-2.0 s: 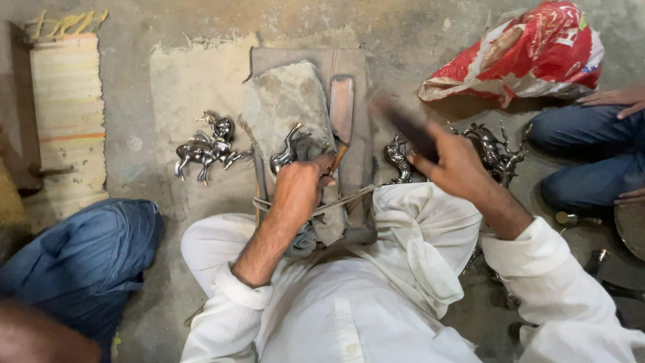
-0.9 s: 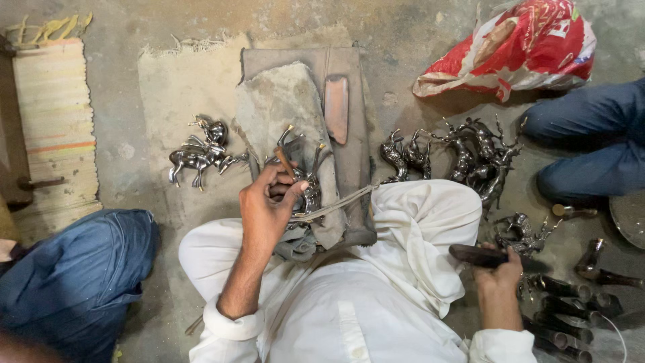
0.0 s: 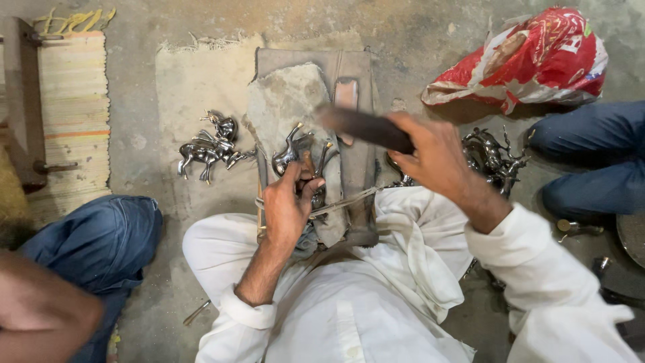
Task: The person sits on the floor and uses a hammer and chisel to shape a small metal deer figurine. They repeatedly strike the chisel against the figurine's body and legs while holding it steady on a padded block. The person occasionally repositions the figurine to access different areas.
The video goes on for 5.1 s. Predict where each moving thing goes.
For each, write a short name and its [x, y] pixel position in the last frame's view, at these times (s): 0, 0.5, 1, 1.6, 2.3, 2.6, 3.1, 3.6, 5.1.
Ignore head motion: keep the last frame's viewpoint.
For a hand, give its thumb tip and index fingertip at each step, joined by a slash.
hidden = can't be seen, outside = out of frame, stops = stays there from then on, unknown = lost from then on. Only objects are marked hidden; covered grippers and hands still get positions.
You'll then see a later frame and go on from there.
dark wooden mallet stick: [388, 132] [380, 121] [405, 125] [430, 152] [422, 165] [411, 147] [393, 129] [399, 129] [420, 150]
small chisel: [306, 164] [304, 176] [308, 178] [334, 172] [319, 170] [318, 171] [305, 181] [303, 184] [317, 178]
left hand: [320, 180]/[307, 170] [320, 185]/[304, 183] [322, 187]/[311, 181] [331, 186]/[328, 172] [321, 187]/[316, 171] [315, 187]/[315, 170] [318, 189]/[304, 184] [318, 191]/[302, 189] [316, 195]/[313, 183]
right hand: [389, 152]/[385, 116] [373, 131]/[347, 114] [400, 136]/[374, 122] [425, 168]/[415, 141] [422, 179]/[419, 157] [412, 164]/[398, 134] [390, 142]/[369, 123] [407, 140]/[392, 111] [423, 167]/[413, 139]

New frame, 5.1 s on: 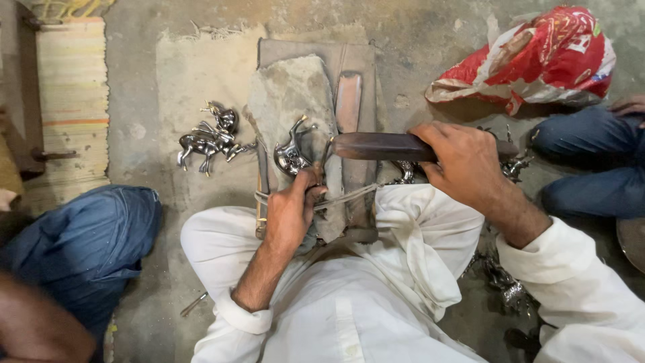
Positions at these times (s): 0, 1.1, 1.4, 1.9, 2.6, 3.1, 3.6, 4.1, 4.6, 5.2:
dark wooden mallet stick: [423, 147] [413, 140] [405, 151] [402, 177] [396, 142] [381, 266] stops
small chisel: [317, 172] [311, 182] [296, 180] [314, 165] [301, 160] [236, 186] hidden hidden hidden [335, 194]
metal deer figurine: [300, 165] [300, 165] [300, 165] [300, 165] [300, 165] [300, 165] [300, 165] [304, 166] [351, 127] [367, 187]
grey rope strap: [326, 205] [326, 205] [326, 205] [326, 205] [326, 205] [326, 205] [301, 207] [286, 209] [325, 238] [332, 238]
folded grey cloth pad: [291, 109] [291, 109] [291, 109] [291, 109] [291, 109] [291, 109] [291, 109] [291, 109] [291, 109] [296, 123]
left hand: [316, 190]/[313, 178] [321, 191]/[306, 186] [314, 184]/[299, 176] [319, 181]/[312, 165] [320, 178]/[306, 167] [247, 180]/[252, 171] [253, 138]/[259, 133] [257, 192]/[260, 183] [303, 269]/[304, 251] [324, 198]/[319, 182]
right hand: [425, 164]/[416, 135] [408, 153]/[403, 120] [408, 167]/[393, 142] [398, 192]/[402, 173] [404, 159]/[395, 130] [393, 232]/[397, 215] [331, 174]/[364, 142] [305, 185]/[302, 140] [347, 140]/[367, 96] [377, 195]/[371, 150]

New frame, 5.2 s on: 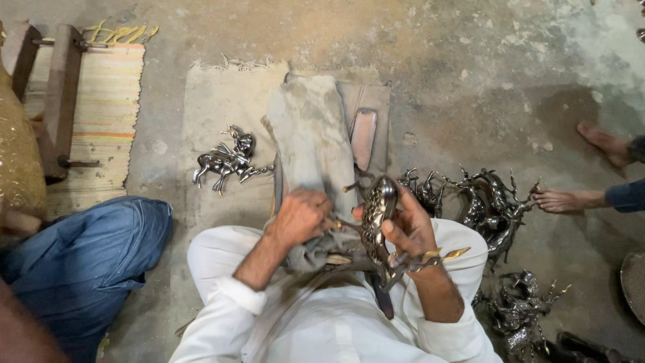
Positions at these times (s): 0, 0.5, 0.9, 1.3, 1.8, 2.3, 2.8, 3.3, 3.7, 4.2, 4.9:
dark wooden mallet stick: [384, 300] [384, 300] [384, 300] [384, 300] [384, 300] [384, 300] [384, 300] [384, 300] [384, 300] [384, 300] [430, 225]
small chisel: [341, 222] hidden hidden hidden [316, 276] [299, 292] [259, 197] [252, 191] [246, 185] [238, 177] [341, 165]
metal deer figurine: [378, 217] [343, 229] [332, 240] [332, 244] [319, 220] stops
grey rope strap: [338, 264] [352, 205] [347, 216] [353, 222] [334, 245] [332, 264] [327, 266] [330, 269] [332, 271] [333, 266] [333, 266]
folded grey cloth pad: [310, 151] [306, 134] stops
left hand: [330, 225]/[326, 209] [347, 198]/[332, 199] [339, 213]/[338, 210] [351, 227]/[346, 222] [326, 262]/[314, 251] [316, 285]/[307, 268] [269, 199]/[277, 193] [302, 182]/[305, 174] [298, 175]/[293, 166] [251, 183]/[246, 169] [338, 190]/[342, 175]
right hand: [384, 225]/[380, 183] [329, 225]/[331, 205] [326, 234]/[328, 209] [328, 239]/[328, 214] [316, 236]/[323, 196] [326, 230]/[329, 198] [324, 232]/[328, 199] [323, 235]/[329, 201] [328, 242]/[333, 206] [389, 260]/[389, 252] [424, 236]/[417, 227]

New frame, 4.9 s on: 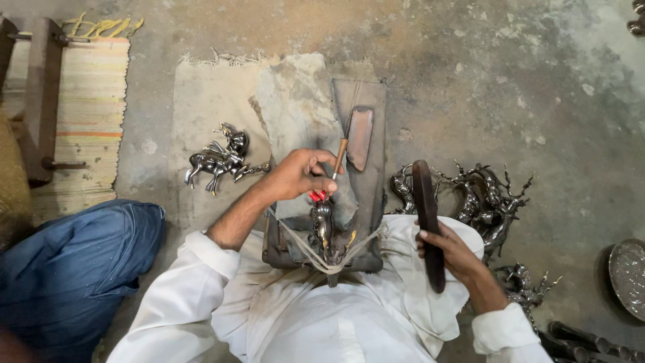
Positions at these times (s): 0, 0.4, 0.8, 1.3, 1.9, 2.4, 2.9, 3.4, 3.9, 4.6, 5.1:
dark wooden mallet stick: [428, 225] [415, 167] [413, 158] [416, 152] [412, 140] [401, 157] [408, 155] [411, 154] [409, 157] [417, 149] [415, 129]
left hand: [334, 189]/[339, 173] [335, 193]/[342, 179] [336, 195]/[344, 181] [332, 195]/[336, 182] [329, 192]/[333, 181] [330, 189]/[332, 174] [332, 193]/[335, 181] [328, 195]/[330, 183] stops
right hand: [420, 232]/[413, 222] [410, 189]/[410, 170] [419, 174]/[419, 152] [421, 166]/[421, 146] [418, 164]/[417, 141] [401, 183]/[405, 169] [412, 171]/[412, 146] [415, 163]/[412, 142] [414, 168]/[414, 146] [411, 164]/[410, 142] [411, 160]/[416, 139]

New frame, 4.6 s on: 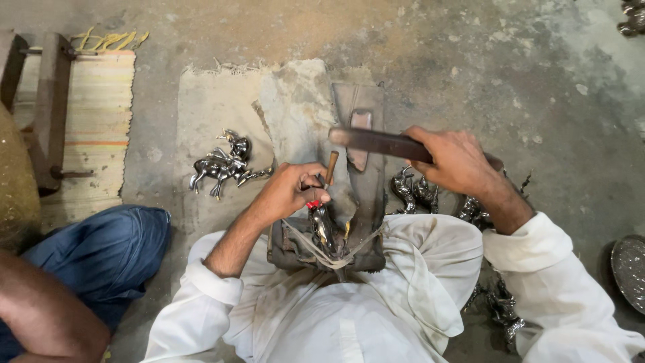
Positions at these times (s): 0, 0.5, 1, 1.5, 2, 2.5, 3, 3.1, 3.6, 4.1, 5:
dark wooden mallet stick: [415, 149] [413, 129] [408, 134] [408, 151] [394, 176] [418, 161] [414, 164] [411, 145] [403, 171] [413, 164] [421, 169]
small chisel: [329, 172] [331, 174] [325, 179] [304, 166] [322, 178] [330, 180] [328, 185] [328, 185] [306, 175] [326, 189] [324, 195]
left hand: [328, 196]/[327, 183] [327, 199]/[330, 185] [323, 202]/[325, 188] [313, 190]/[310, 174] [324, 200]/[318, 181] [329, 202]/[328, 184] [323, 203]/[327, 187] [323, 204]/[326, 187] [318, 197]/[311, 185] [323, 207]/[321, 193] [319, 213]/[323, 194]
right hand: [410, 164]/[408, 143] [410, 160]/[415, 139] [409, 161]/[411, 141] [413, 174]/[418, 154] [391, 203]/[388, 189] [419, 174]/[404, 146] [419, 175]/[408, 148] [416, 173]/[409, 149] [409, 187]/[403, 164] [412, 173]/[403, 142] [423, 177]/[408, 157]

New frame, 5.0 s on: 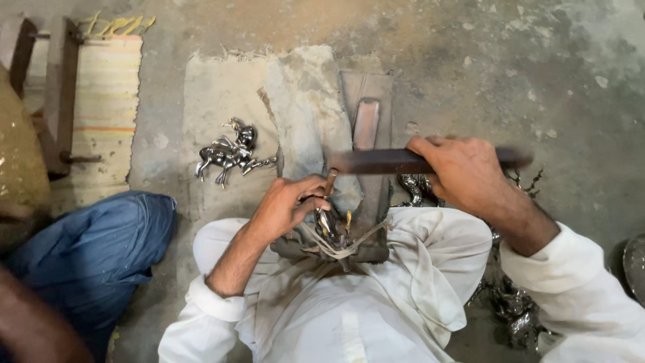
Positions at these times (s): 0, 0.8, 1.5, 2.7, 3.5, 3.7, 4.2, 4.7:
dark wooden mallet stick: [428, 160] [425, 162] [425, 161] [420, 145] [443, 128] [438, 133] [386, 199] [343, 255]
small chisel: [329, 186] [329, 187] [331, 189] [331, 191] [324, 192] [326, 190] [301, 160] [344, 151]
left hand: [324, 203]/[328, 184] [327, 203]/[326, 187] [326, 204]/[328, 190] [329, 208]/[329, 192] [328, 211]/[324, 197] [331, 210]/[324, 194] [321, 178]/[311, 172] [356, 171]/[349, 157]
right hand: [430, 169]/[415, 148] [425, 174]/[412, 147] [426, 171]/[418, 144] [427, 168]/[422, 144] [419, 158]/[431, 137] [422, 149]/[442, 132] [371, 247]/[363, 208] [324, 274]/[334, 244]

